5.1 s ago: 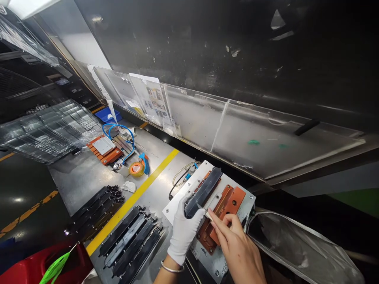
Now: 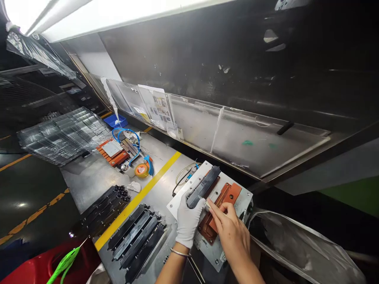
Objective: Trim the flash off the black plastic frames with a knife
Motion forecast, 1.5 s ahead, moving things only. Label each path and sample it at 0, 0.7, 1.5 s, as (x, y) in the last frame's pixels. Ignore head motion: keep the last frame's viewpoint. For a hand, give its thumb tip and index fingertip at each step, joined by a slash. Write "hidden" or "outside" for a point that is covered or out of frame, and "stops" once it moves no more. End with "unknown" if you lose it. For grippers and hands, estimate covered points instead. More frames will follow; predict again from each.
small trimming knife with pale handle: (208, 205) (246, 207) (224, 191)
left hand: (201, 198)/(194, 191) (201, 211)/(200, 195) (214, 185)/(213, 174)
right hand: (214, 210)/(208, 199) (251, 216)/(241, 204) (230, 197)/(223, 186)

